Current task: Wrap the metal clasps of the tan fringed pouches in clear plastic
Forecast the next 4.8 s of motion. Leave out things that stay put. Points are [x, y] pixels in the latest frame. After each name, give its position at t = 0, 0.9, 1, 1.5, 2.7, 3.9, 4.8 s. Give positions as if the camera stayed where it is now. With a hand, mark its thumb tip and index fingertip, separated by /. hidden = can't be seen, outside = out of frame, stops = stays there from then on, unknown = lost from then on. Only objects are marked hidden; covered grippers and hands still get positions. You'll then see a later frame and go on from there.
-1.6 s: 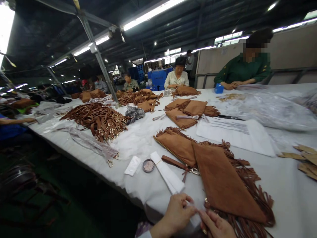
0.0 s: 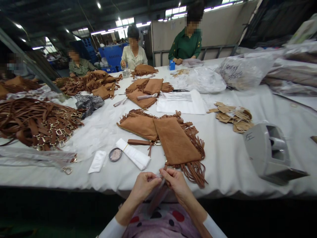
small clear plastic sleeve: [160, 177] [162, 177] [163, 178] [161, 188] [164, 184] [169, 179] [171, 174]
left hand: [161, 179]/[159, 182] [170, 172]/[167, 175] [171, 174]/[169, 177] [166, 183]/[164, 186] [171, 174]/[169, 179] [172, 166]/[170, 175] [172, 171]/[173, 171]
right hand: [162, 169]/[161, 177] [186, 178]/[189, 184] [189, 177]/[192, 185] [170, 164]/[171, 170] [177, 163]/[180, 170] [174, 168]/[176, 177] [172, 169]/[174, 174]

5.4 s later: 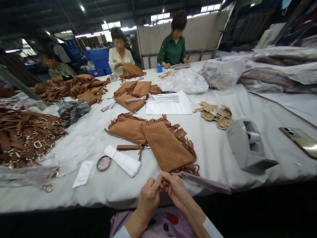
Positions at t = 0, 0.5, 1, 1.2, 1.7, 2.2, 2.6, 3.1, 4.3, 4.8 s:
tan fringed pouch: [168, 145] [168, 145] [170, 147] [170, 147] [168, 150] [168, 151] stops
small clear plastic sleeve: [160, 180] [161, 182] [167, 178] [167, 179] [168, 182] [169, 182] [167, 183] [159, 186] [159, 187] [162, 187]
piece of clear tape: hidden hidden hidden hidden hidden [267, 160] [277, 173] [200, 183] [160, 184] [163, 184]
left hand: [156, 184]/[163, 175] [157, 185]/[156, 178] [167, 176]/[167, 185] [170, 177]/[168, 185] [171, 178]/[167, 187] [171, 182]/[168, 190] [168, 183]/[165, 190] [163, 183]/[161, 192] [160, 185]/[160, 195] [161, 182]/[163, 185]
right hand: [162, 171]/[163, 177] [163, 171]/[166, 177] [169, 174]/[170, 181] [169, 175]/[170, 182] [260, 167]/[259, 165] [275, 158]/[271, 161] [274, 172]/[271, 177] [205, 184]/[205, 188] [162, 183]/[166, 193] [165, 187]/[164, 190]

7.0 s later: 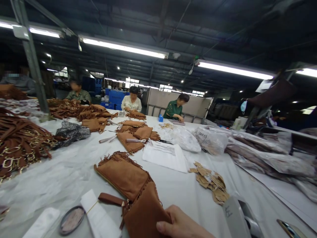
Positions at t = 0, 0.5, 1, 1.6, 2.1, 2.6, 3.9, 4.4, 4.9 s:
tan fringed pouch: [148, 215] [148, 203] [141, 128] stops
tan fringed pouch: [122, 175] [122, 175] [122, 175] [121, 172] [125, 161] [140, 174] hidden hidden [147, 186]
right hand: [159, 227]/[167, 232] [147, 190]/[152, 200] [144, 167]/[145, 168] [133, 174]/[136, 176] [134, 157]/[135, 154] [155, 168]/[152, 164] unknown

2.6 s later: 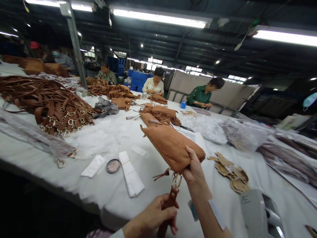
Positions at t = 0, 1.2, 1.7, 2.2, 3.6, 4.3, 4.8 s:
tan fringed pouch: [173, 147] hidden hidden [173, 159] [175, 162] stops
long clear plastic sleeve: hidden hidden hidden [132, 174] outside [145, 233] [143, 234]
left hand: [178, 210]/[176, 208] [140, 199]/[140, 203] [117, 170]/[118, 160] [138, 184]/[139, 182] [158, 189]/[162, 202] [154, 210]/[147, 207] [154, 219]/[150, 217]

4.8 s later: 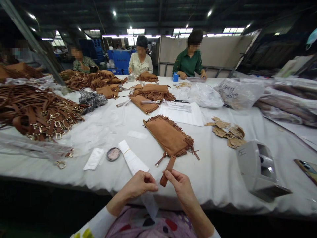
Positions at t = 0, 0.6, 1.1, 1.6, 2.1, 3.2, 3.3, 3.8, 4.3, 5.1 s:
long clear plastic sleeve: [150, 202] [153, 186] [145, 201] [142, 196] [136, 203] [139, 194] [140, 192] [144, 191] [148, 192] [146, 199]
left hand: [158, 188]/[155, 188] [163, 172]/[164, 175] [159, 181]/[156, 190] [154, 174]/[152, 185] [143, 199]/[145, 194] [155, 170]/[151, 176] [156, 169]/[153, 175] [160, 167]/[157, 171] [160, 158]/[157, 167] [157, 167]/[157, 177]
right hand: [166, 171]/[163, 176] [165, 163]/[163, 170] [167, 162]/[166, 165] [157, 165]/[154, 170] [153, 163]/[154, 166] [157, 155]/[161, 163] [157, 156]/[162, 164] [158, 156]/[162, 165] [159, 160]/[158, 168] [155, 167]/[157, 175]

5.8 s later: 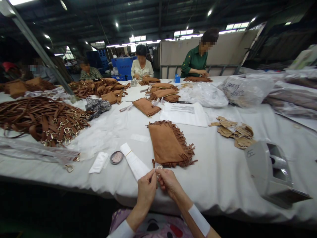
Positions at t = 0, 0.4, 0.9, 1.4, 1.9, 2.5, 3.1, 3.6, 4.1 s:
long clear plastic sleeve: [157, 181] [159, 183] [153, 187] [154, 198] [156, 190] [157, 189] [155, 184] stops
piece of clear tape: hidden hidden hidden hidden hidden [306, 204] [183, 189] [160, 178] [159, 176]
left hand: [156, 172]/[160, 174] [157, 176]/[161, 172] [150, 185]/[152, 185] [161, 177]/[159, 182] [161, 182]/[159, 187] [162, 183]/[160, 186] [160, 180]/[159, 187] [158, 181]/[157, 188] [159, 178]/[160, 185]
right hand: [157, 168]/[159, 174] [158, 164]/[159, 174] [160, 164]/[161, 172] [163, 164]/[161, 175] [314, 193]/[313, 196] [310, 207]/[305, 210] [186, 188]/[185, 193] [160, 178]/[162, 185] [158, 177]/[162, 184]

